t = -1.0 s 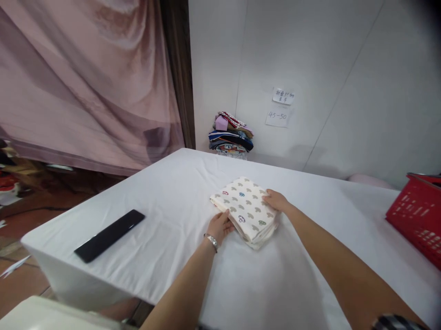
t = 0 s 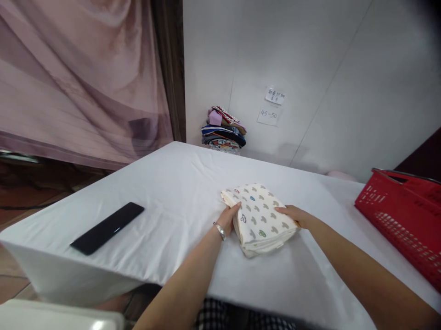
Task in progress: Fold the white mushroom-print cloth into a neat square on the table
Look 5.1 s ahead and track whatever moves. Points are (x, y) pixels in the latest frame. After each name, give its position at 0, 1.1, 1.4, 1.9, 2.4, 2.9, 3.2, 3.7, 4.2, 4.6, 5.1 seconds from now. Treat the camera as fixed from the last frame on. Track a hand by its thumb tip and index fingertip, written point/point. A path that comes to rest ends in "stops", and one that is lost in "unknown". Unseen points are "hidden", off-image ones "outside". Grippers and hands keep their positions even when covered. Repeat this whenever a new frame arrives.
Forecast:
right hand: (275, 209)/(275, 212) (240, 214)/(239, 202) unknown

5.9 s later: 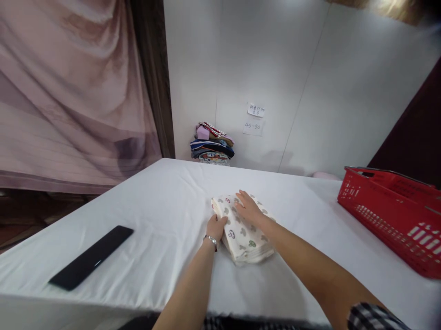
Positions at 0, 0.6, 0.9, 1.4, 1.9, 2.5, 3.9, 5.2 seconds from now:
right hand: (237, 206)/(235, 198) (224, 204)/(223, 197) (225, 208)/(223, 201) (265, 252)/(258, 237) (267, 215)/(268, 211) (262, 224)/(260, 221) (257, 249)/(251, 250) (260, 216)/(257, 215)

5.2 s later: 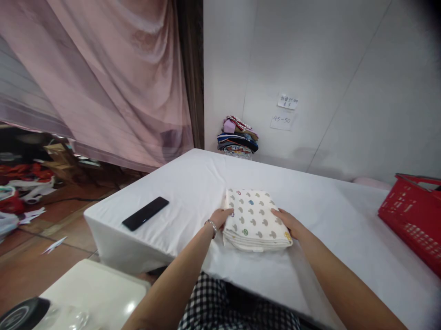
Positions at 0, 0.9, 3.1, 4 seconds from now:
white mushroom-print cloth: (254, 218) (266, 216) (265, 215) (262, 215)
left hand: (235, 209)/(231, 215) (252, 218)/(247, 219) (231, 197)/(233, 201) (245, 210)/(246, 205)
right hand: (271, 210)/(270, 208) (260, 204)/(258, 195) unknown

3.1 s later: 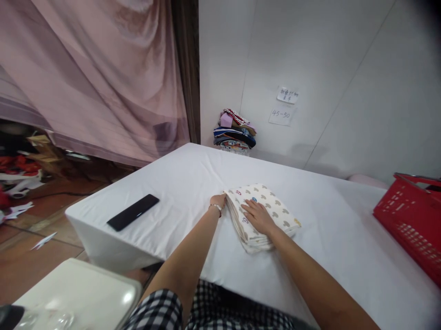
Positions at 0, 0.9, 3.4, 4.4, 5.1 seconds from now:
white mushroom-print cloth: (260, 214) (256, 215) (244, 208) (248, 208) (248, 210)
left hand: (225, 195)/(227, 200) (239, 209)/(240, 204) unknown

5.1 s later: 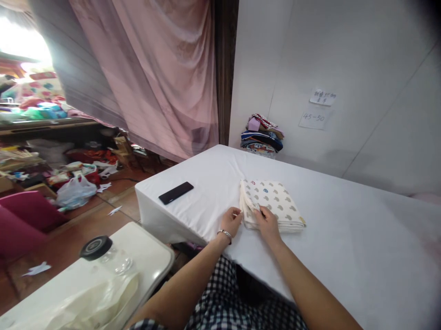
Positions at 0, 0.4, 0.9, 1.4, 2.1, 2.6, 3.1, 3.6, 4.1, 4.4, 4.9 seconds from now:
left hand: (244, 214)/(242, 214) (248, 216)/(243, 222) (246, 214)/(242, 211) (251, 214)/(246, 218) (246, 215)/(247, 219) (250, 215)/(250, 218) (252, 216)/(249, 221) (249, 218)/(244, 221) (249, 215)/(245, 221) (244, 211)/(244, 217) (245, 213)/(240, 208)
right hand: (256, 211)/(255, 215) (258, 214)/(254, 208) (254, 216)/(252, 208) (261, 211)/(259, 207) (256, 217)/(251, 211) (255, 214)/(252, 209) (256, 213)/(253, 212) (255, 216)/(251, 213) (254, 219)/(251, 210) (256, 218)/(252, 209) (258, 217)/(255, 208)

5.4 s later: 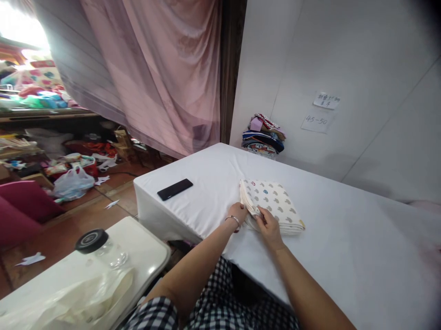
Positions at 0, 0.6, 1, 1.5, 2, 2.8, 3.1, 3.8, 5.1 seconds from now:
left hand: (248, 210)/(246, 214) (248, 211)/(248, 213) (249, 202)/(246, 214) (251, 210)/(242, 204) (264, 208)/(260, 193) (265, 217)/(261, 205) (258, 221)/(259, 213) (265, 225)/(267, 223) (265, 226)/(266, 224)
right hand: (259, 217)/(256, 208) (253, 221)/(249, 213) (251, 225)/(244, 218) (269, 205)/(269, 198) (271, 209)/(274, 201) (279, 210)/(280, 202) (290, 217)/(289, 210) (283, 227)/(278, 219) (286, 229)/(279, 224)

